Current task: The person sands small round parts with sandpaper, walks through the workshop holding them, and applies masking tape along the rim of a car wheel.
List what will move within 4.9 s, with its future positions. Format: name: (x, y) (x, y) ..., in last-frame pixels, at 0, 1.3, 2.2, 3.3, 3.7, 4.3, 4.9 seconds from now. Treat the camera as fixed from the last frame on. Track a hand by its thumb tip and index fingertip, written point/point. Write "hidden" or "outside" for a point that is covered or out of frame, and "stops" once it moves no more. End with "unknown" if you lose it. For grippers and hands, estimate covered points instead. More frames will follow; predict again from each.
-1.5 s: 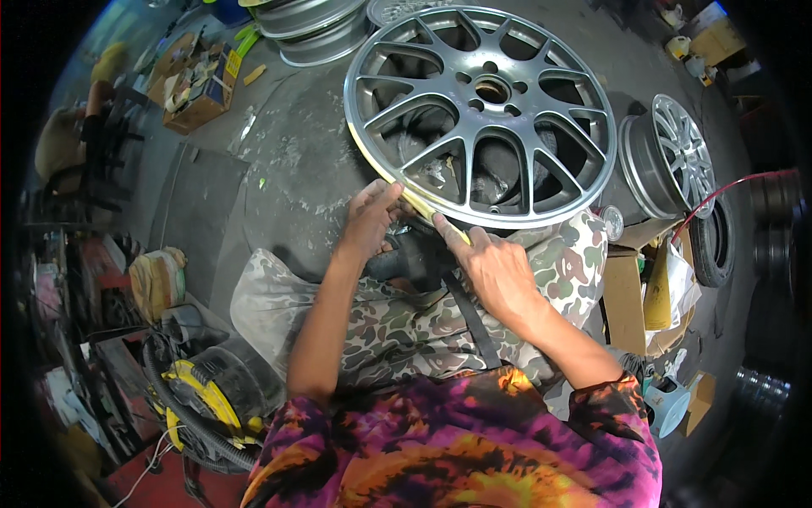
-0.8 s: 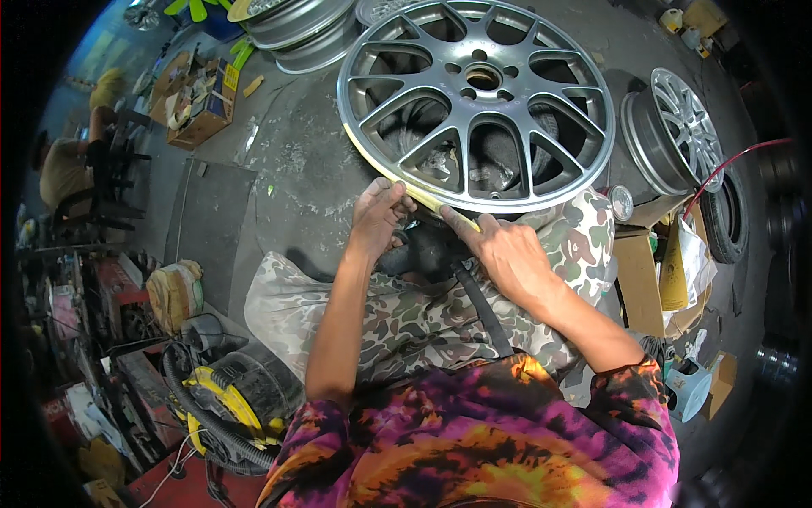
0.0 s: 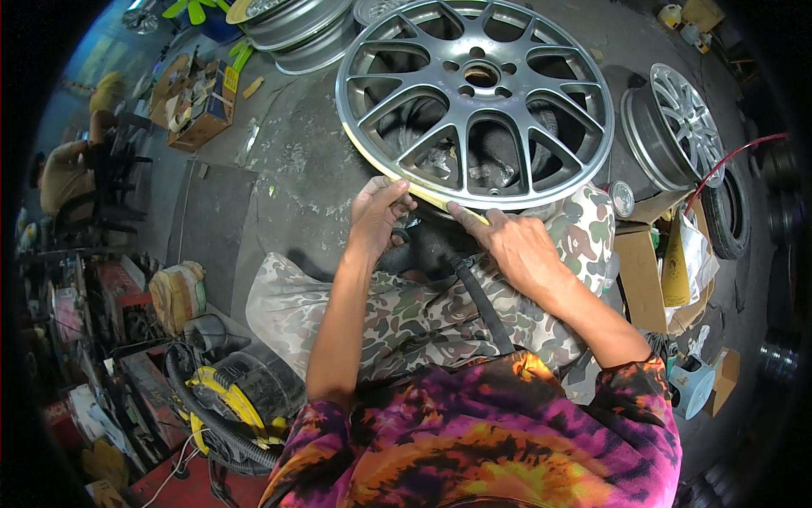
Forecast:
yellow masking tape roll: (485, 222) (510, 191) (445, 209) (413, 218) (426, 220) (433, 215) (449, 237)
left hand: (401, 182)/(399, 182) (355, 108)/(358, 122) (366, 140)/(376, 151) (369, 156)/(377, 163) (369, 158)/(377, 164) (377, 166)/(382, 168) (419, 219)/(428, 215)
right hand: (496, 240)/(462, 200) (510, 176)/(532, 140) (452, 212)/(447, 176) (427, 245)/(416, 210) (446, 243)/(430, 208) (453, 239)/(437, 207) (442, 247)/(443, 212)

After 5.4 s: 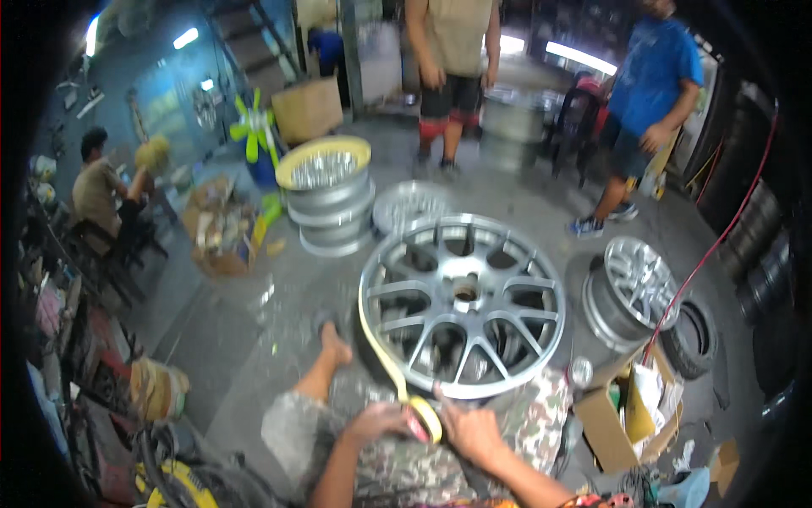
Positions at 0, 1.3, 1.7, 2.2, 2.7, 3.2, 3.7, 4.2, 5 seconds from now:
yellow masking tape roll: (422, 420) (322, 359) (504, 393) (665, 387) outside hidden hidden hidden hidden
left hand: (405, 415)/(411, 413) (307, 364)/(307, 338) (334, 347)/(342, 341) (408, 334)/(412, 335) (578, 379)/(573, 378) (520, 375)/(506, 368) (480, 460)/(493, 430) outside (465, 504)/(472, 500)
right hand: (439, 416)/(439, 387) (303, 367)/(316, 364) (494, 206)/(480, 215) (658, 392)/(651, 380) outside (508, 460)/(513, 461) outside/(547, 505) (510, 445)/(514, 435) (500, 447)/(499, 436)

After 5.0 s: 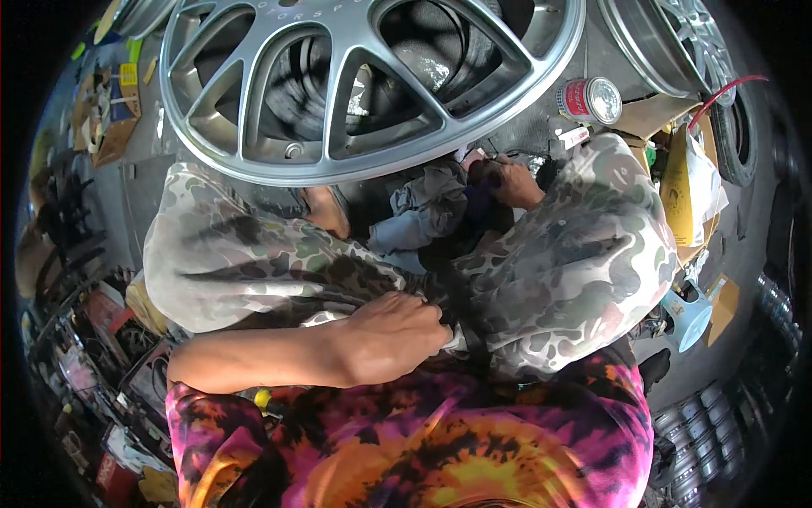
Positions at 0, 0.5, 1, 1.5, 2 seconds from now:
purple sandpaper piece: (480, 193) (482, 177) (511, 154) (468, 188) (466, 195)
crumpled purple sandpaper piece: hidden hidden (518, 108) (495, 107) (457, 139)
left hand: (419, 355)/(433, 338) (441, 329)/(447, 308) (506, 174)/(482, 162) (456, 189)/(455, 186) (435, 200)/(444, 196)
right hand: (492, 189)/(489, 172) (495, 168)/(501, 163) (523, 158)/(521, 161) (500, 106)/(505, 104) (474, 139)/(474, 141)

